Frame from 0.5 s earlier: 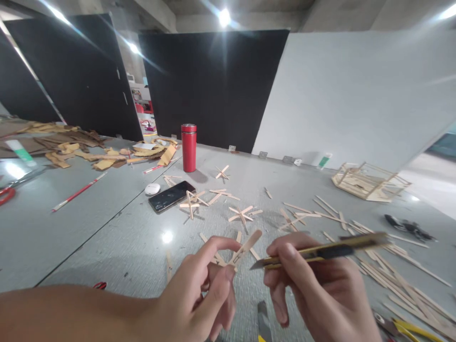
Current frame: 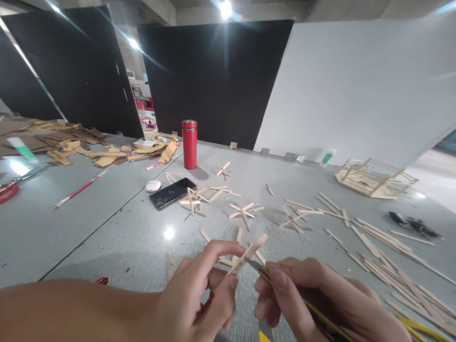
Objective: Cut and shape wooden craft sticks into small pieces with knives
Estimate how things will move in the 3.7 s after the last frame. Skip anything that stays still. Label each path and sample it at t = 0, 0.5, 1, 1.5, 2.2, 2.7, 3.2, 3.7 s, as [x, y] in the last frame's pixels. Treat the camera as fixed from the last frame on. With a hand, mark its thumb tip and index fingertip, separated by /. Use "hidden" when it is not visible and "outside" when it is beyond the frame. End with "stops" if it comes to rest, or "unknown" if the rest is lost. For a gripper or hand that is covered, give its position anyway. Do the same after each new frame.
yellow and black utility knife: [325, 264] [325, 279] [285, 320] [371, 320] [338, 297] [323, 301] [319, 304] [315, 305]
slotted wooden craft stick: [242, 261] [244, 260] [237, 255] [245, 264] [257, 282] [251, 296] [248, 311] [237, 317]
left hand: [236, 279]/[246, 262] [238, 277]/[250, 261] [237, 259]/[244, 254] [242, 269]/[251, 261] [246, 295]/[261, 278] [239, 290]/[244, 292] [242, 303]/[255, 290] [243, 303]/[266, 322]

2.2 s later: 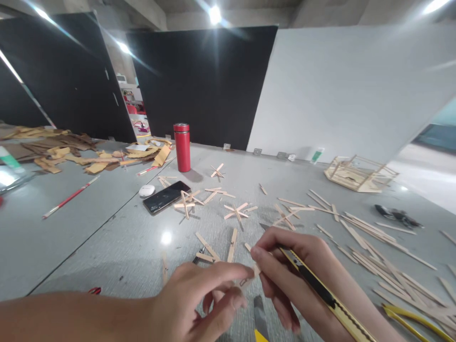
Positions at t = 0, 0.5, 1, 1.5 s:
yellow and black utility knife: [319, 288] [307, 293] [305, 297] [301, 298]
slotted wooden craft stick: [247, 279] [242, 294] [239, 309] [228, 315]
left hand: [237, 294]/[252, 276] [230, 289]/[235, 291] [234, 302]/[245, 288] [234, 302]/[256, 318]
right hand: [239, 257]/[262, 275] [237, 267]/[260, 284] [240, 258]/[251, 274] [243, 257]/[244, 274]

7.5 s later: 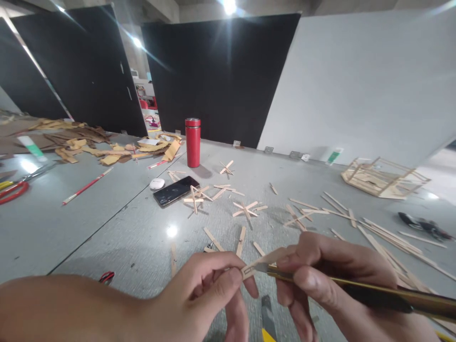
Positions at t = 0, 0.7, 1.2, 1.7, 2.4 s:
yellow and black utility knife: [363, 294] [364, 302] [364, 307] [338, 295] [327, 296]
slotted wooden craft stick: [251, 270] [243, 256] [258, 290] [259, 310] [255, 297]
left hand: [246, 264]/[251, 294] [246, 256]/[243, 281] [243, 288]/[260, 262] [249, 308]/[273, 273] unknown

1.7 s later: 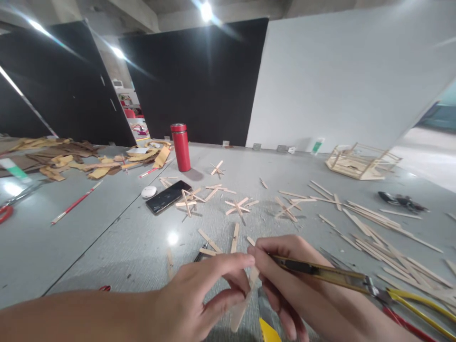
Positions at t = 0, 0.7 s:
slotted wooden craft stick: [247, 296] [245, 286]

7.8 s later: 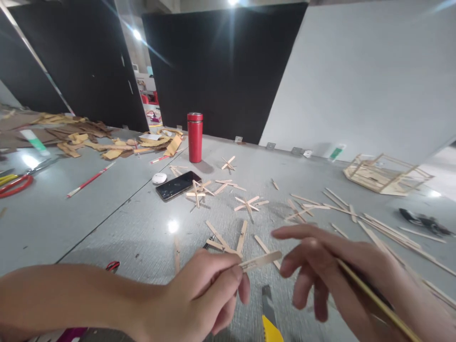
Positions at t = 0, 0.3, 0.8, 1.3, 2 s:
yellow and black utility knife: hidden [333, 300] [334, 294] [325, 290] [315, 290]
slotted wooden craft stick: [247, 266] [249, 273] [255, 276] [252, 268] [254, 271]
left hand: [243, 262]/[240, 300] [247, 269]/[247, 303] [250, 270]/[264, 305] [244, 264]/[248, 278] [253, 269]/[248, 274]

